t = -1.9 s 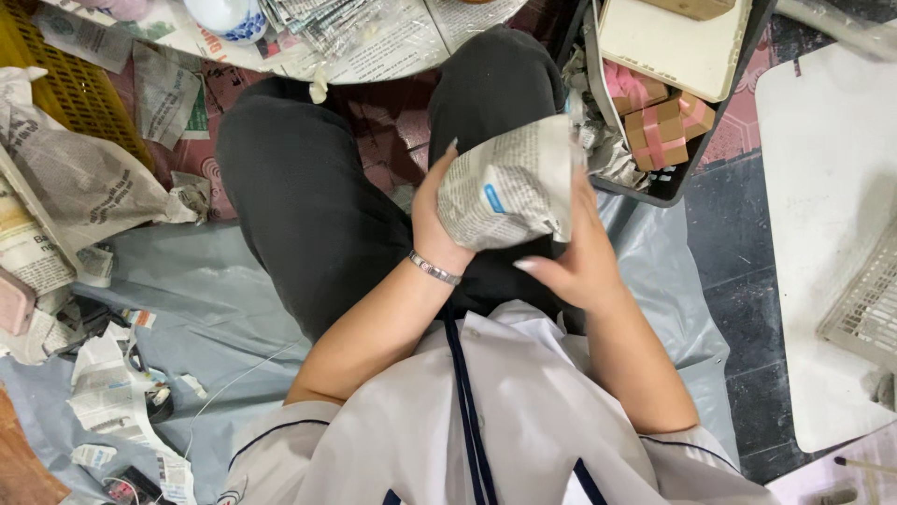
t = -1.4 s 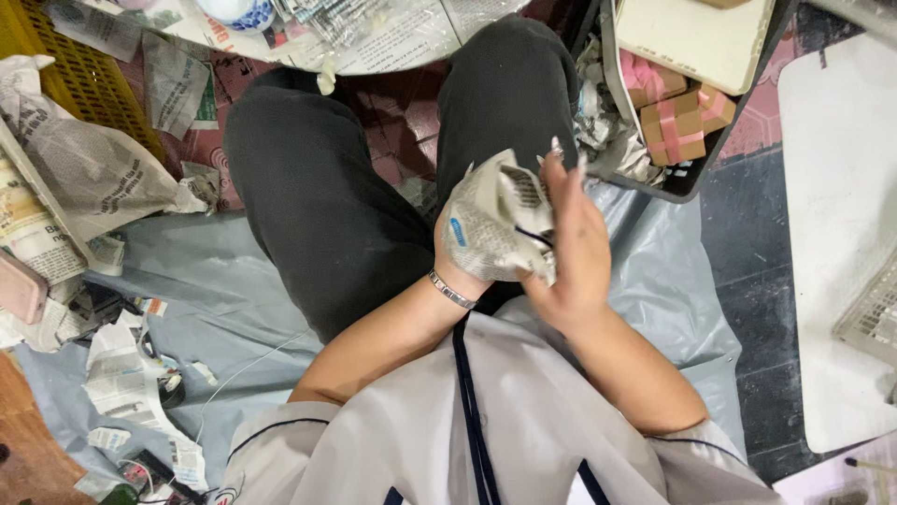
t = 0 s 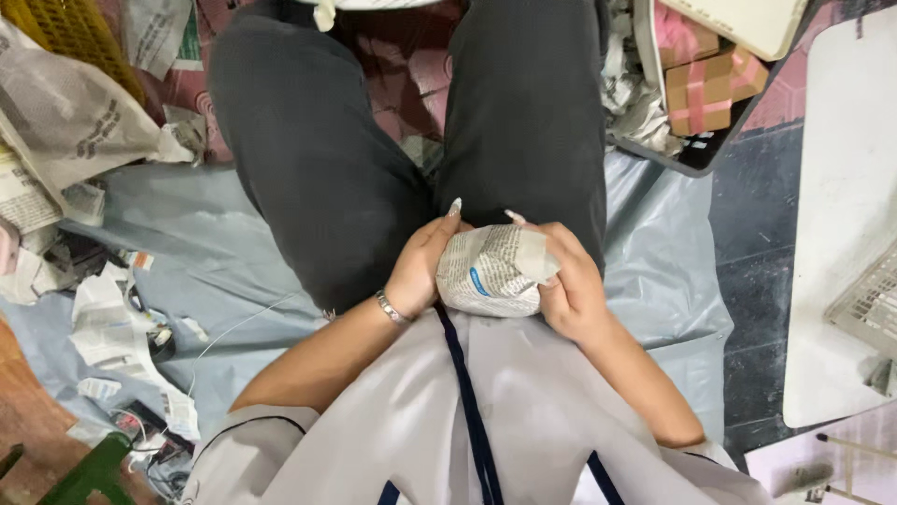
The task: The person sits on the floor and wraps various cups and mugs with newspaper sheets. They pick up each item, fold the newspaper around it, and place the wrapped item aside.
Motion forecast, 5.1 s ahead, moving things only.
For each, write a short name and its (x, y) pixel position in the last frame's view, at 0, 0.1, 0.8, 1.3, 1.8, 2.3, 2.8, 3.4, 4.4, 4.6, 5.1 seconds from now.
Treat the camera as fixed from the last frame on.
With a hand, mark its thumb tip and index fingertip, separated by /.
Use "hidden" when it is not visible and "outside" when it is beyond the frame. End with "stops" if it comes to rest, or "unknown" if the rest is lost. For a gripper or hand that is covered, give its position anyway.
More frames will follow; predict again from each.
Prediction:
crumpled newspaper sheet with small blue label: (492, 269) (488, 271) (485, 275) (478, 274) (476, 277) (479, 286) (553, 215) (552, 236) (543, 251) (543, 229) (524, 247)
left hand: (454, 215)/(472, 242) (452, 225)/(465, 235) (480, 266)/(493, 232) (467, 258)/(466, 219) (454, 249)/(465, 257) (465, 254)/(468, 274) (511, 281)/(518, 259) (551, 243)/(572, 183) (515, 202)/(532, 181) (496, 179)/(505, 170) (506, 195)/(503, 171)
right hand: (541, 264)/(524, 229) (530, 262)/(508, 237) (497, 253)/(482, 238) (494, 269)/(482, 231) (491, 282)/(488, 227) (507, 273)/(484, 243) (526, 287)/(532, 286) (525, 317)/(534, 265) (563, 243)/(591, 201) (595, 215)/(587, 213) (592, 184)/(608, 163)

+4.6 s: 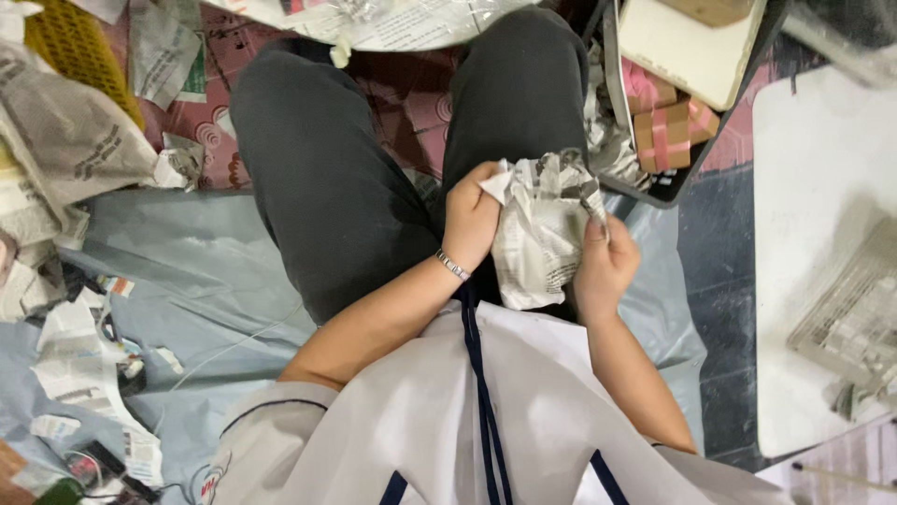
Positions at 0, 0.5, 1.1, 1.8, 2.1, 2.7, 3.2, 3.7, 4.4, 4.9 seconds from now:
cream two-handled cup with blue pattern: hidden hidden (530, 282) (520, 270) (516, 264) (505, 255) (499, 247) (499, 283) outside outside
crumpled newspaper sheet with small blue label: (542, 229) (526, 243) (423, 179) (526, 226) (713, 145) hidden hidden hidden hidden hidden
left hand: (500, 179)/(508, 172) (511, 192)/(508, 171) (454, 203)/(437, 161) (541, 235)/(550, 178) (519, 268)/(540, 222) (502, 255)/(519, 224) (501, 252)/(520, 219) (475, 262)/(506, 256) outside outside
right hand: (592, 216)/(584, 214) (591, 185)/(606, 165) (552, 258)/(561, 221) (531, 250)/(518, 224) (672, 142)/(685, 132) (552, 162)/(567, 138) (560, 153)/(574, 129) (596, 191)/(603, 163) outside outside

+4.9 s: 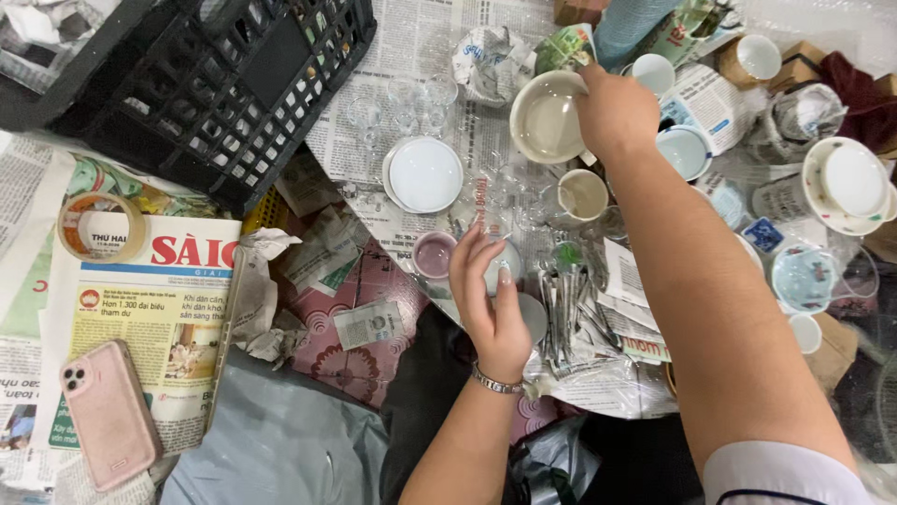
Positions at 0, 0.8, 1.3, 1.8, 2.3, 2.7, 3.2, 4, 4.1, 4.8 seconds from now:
cream two-handled cup with blue pattern: (551, 118) (537, 128) (532, 144) stops
newspaper sheet with blue headline: (626, 274) (626, 274) (608, 277) (643, 294) (635, 299) (635, 300) (596, 275) (703, 465) outside outside
left hand: (502, 271)/(500, 245) (506, 256)/(506, 240) (564, 277)/(569, 269) (615, 309)/(603, 306) (559, 289)/(562, 285) (597, 306)/(592, 302) (515, 276)/(519, 273) (520, 344)/(520, 335) (534, 400)/(536, 387) outside
right hand: (577, 97)/(586, 80) (561, 130)/(575, 95) (616, 298)/(624, 268) (668, 306)/(689, 280) (681, 318)/(660, 291) (649, 347)/(683, 330) (618, 315)/(674, 277) outside outside outside

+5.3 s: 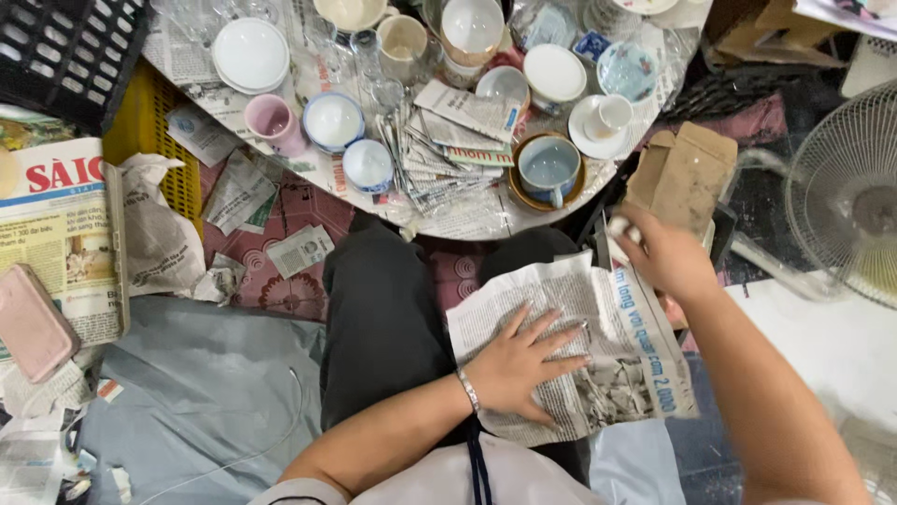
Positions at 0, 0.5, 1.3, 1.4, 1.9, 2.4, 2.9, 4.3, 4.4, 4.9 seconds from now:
newspaper sheet with blue headline: (577, 348) (534, 330) (545, 327) (544, 324) (558, 326) (544, 324) (549, 315) (561, 279) (557, 279) (564, 287)
brown cup with white interior: (472, 25) (477, 15) (587, 7) outside outside outside hidden hidden hidden hidden
tall white mug with brown lettering: (462, 67) (462, 67) (462, 67) (462, 67) (462, 67) (471, 36) (553, 55) (590, 346) stops
left hand: (551, 430)/(586, 360) (553, 412)/(580, 353) (555, 405)/(585, 352) (558, 394)/(585, 356) (575, 377)/(597, 367) (563, 401)/(591, 353) (574, 376)/(585, 317) (546, 346)/(584, 336) (545, 347)/(585, 332) (560, 372)/(586, 325)
right hand: (613, 240)/(616, 215) (481, 74)/(475, 40) (572, 45)/(588, 36) (570, 34)/(583, 27) (545, 1)/outside (481, 74)/(493, 67) (579, 119)/(588, 101) (567, 410)/(613, 359) (565, 412)/(621, 373) (619, 366)/(627, 371)

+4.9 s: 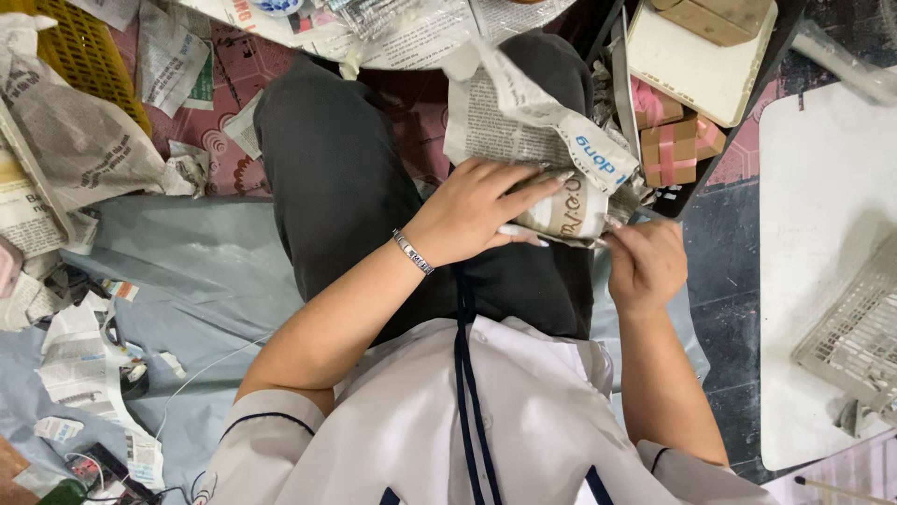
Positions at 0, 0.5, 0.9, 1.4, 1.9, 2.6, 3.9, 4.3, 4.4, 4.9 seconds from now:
newspaper sheet with blue headline: (533, 137) (540, 138) (542, 141) (559, 168) (553, 152) (566, 177) (542, 191) (532, 205) (529, 205) (567, 203)
left hand: (534, 245)/(559, 181) (538, 252)/(575, 184) (539, 229)/(571, 172) (539, 182)/(546, 153) (517, 190)/(521, 113) (528, 222)/(544, 189) (493, 172)/(489, 167) (454, 203)/(453, 200) (432, 178)/(424, 154) (545, 208)/(551, 189)
right hand: (607, 230)/(616, 234) (620, 237)/(628, 241) (608, 260)/(628, 248) (556, 231)/(571, 173) (569, 205)/(574, 128) (557, 253)/(578, 178) (563, 252)/(581, 176) (556, 264)/(578, 188) (555, 259)/(573, 188) (565, 255)/(594, 183)

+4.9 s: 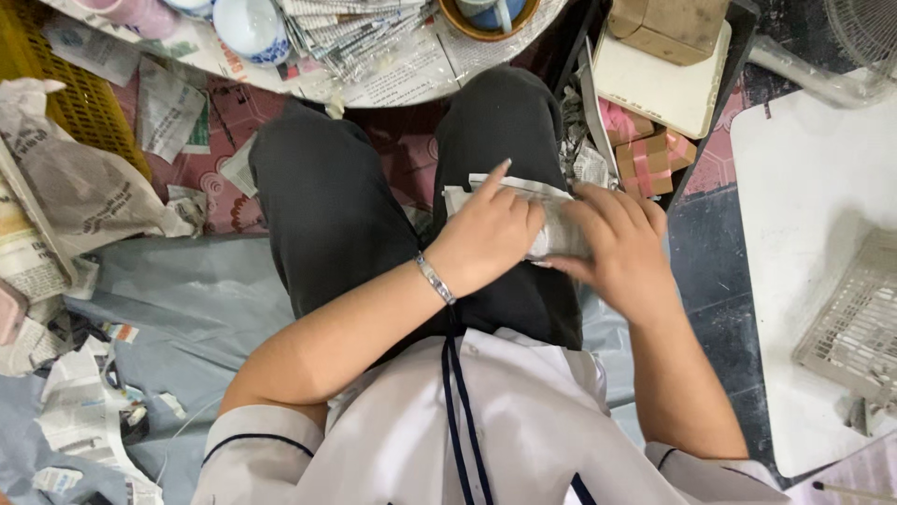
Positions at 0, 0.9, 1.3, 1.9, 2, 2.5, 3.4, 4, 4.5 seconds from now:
newspaper sheet with blue headline: (544, 222) (526, 186) (465, 252) (537, 295) (538, 302) (498, 274) (514, 336) (507, 321) (504, 347)
left hand: (524, 228)/(528, 210) (548, 271)/(532, 202) (529, 291)/(510, 212) (544, 281)/(541, 240) (548, 287)/(544, 245) (550, 293)/(535, 228) (524, 365)/(547, 326) (524, 355)/(520, 306) (509, 391)/(508, 320)
right hand: (546, 271)/(566, 202) (521, 258)/(563, 210) (498, 284)/(531, 222) (559, 294)/(562, 245) (555, 288)/(561, 244) (499, 292)/(529, 269) (549, 336)/(515, 326) (491, 331)/(502, 287) (492, 351)/(482, 303)

